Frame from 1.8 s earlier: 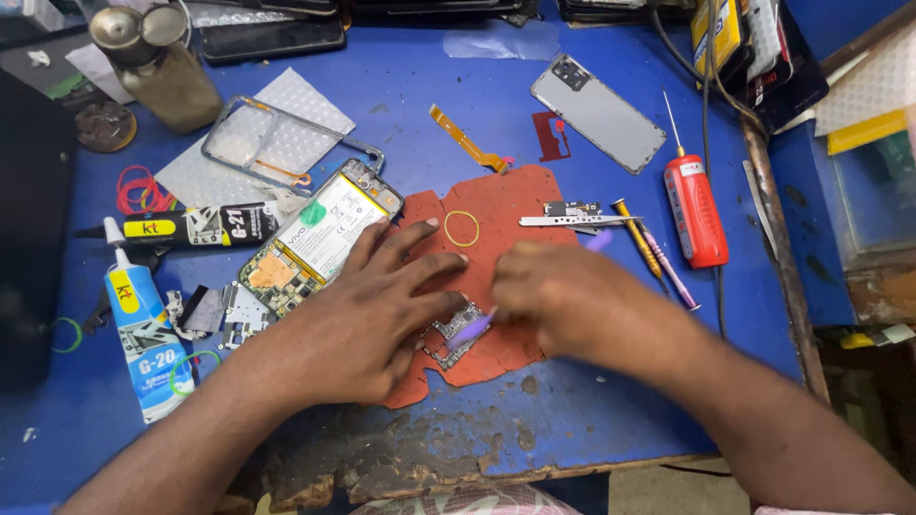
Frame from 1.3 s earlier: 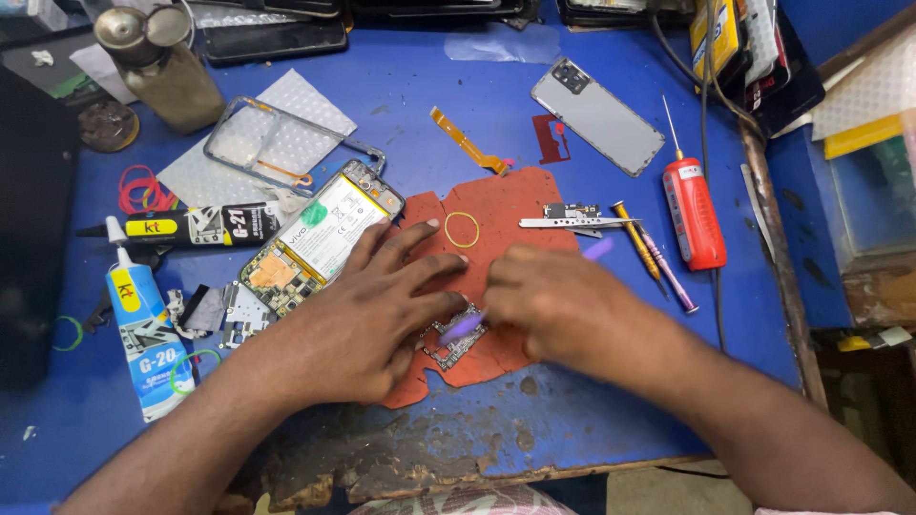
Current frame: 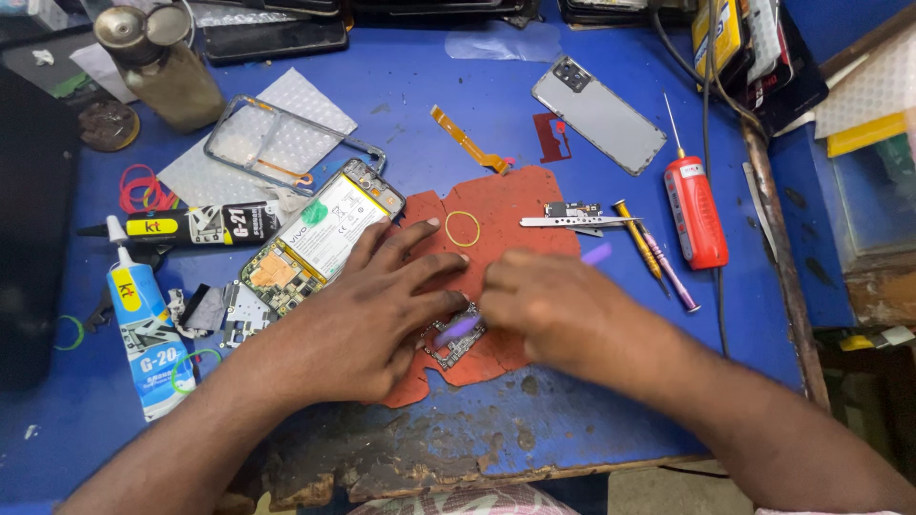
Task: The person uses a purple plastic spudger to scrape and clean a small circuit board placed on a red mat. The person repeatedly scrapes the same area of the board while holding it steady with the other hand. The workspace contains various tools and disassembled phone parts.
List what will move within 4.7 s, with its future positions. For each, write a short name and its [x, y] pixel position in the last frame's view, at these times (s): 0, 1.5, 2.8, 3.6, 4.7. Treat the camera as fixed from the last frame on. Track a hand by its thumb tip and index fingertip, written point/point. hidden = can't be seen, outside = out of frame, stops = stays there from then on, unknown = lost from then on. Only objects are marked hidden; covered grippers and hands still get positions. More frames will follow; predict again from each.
purple plastic cleaning tool: [468, 325] [496, 299] [495, 299] [467, 328] [497, 298]
left hand: [408, 350]/[457, 297] [408, 350]/[457, 299] [408, 350]/[457, 299] [405, 351]/[460, 298] [406, 327]/[447, 300]
right hand: [527, 333]/[503, 321] [550, 295]/[524, 289] [543, 292]/[523, 287] [530, 332]/[507, 324] [539, 297]/[519, 289]

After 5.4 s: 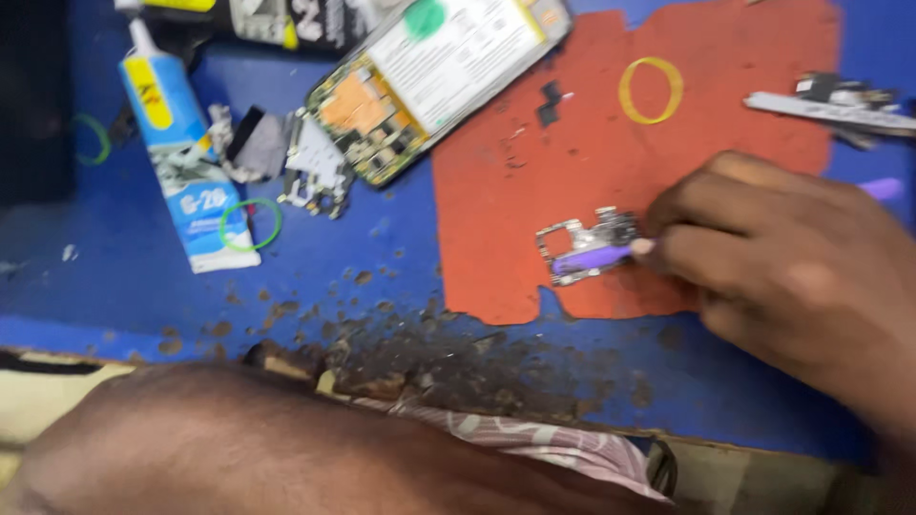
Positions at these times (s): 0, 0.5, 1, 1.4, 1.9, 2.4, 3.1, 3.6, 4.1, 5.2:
purple plastic cleaning tool: [608, 256] outside [645, 228] [658, 220] [633, 230] [607, 230] [611, 236] [614, 237] [652, 227] [598, 239]
small circuit board: [590, 245] [590, 246] [591, 248] [590, 245] [596, 247] [587, 234] [580, 231] stops
left hand: outside [611, 348]/[669, 325] [553, 302]/[585, 200] [535, 282]/[573, 208] [539, 268]/[584, 208] [537, 275]/[570, 215] [539, 273]/[579, 202] stops
right hand: [707, 278]/[674, 260] [721, 256]/[706, 223] [738, 246]/[706, 226] [737, 241]/[710, 219] [732, 271]/[687, 233] [702, 261]/[651, 241] [710, 271]/[668, 253] [713, 277]/[664, 250] [738, 242]/[706, 232] [694, 276]/[660, 261]

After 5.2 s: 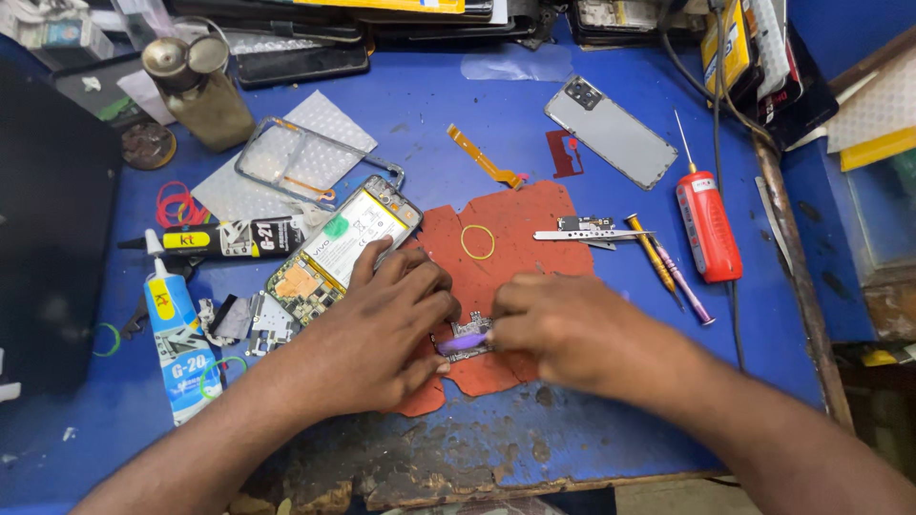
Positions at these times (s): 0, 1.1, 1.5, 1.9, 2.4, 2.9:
purple plastic cleaning tool: [472, 340] [494, 317] [472, 330] [493, 322] [471, 341] [504, 315]
right hand: [541, 351]/[515, 346] [539, 334]/[519, 324] [533, 338]/[514, 338] [534, 331]/[521, 322] [537, 351]/[513, 341] [566, 318]/[536, 306]

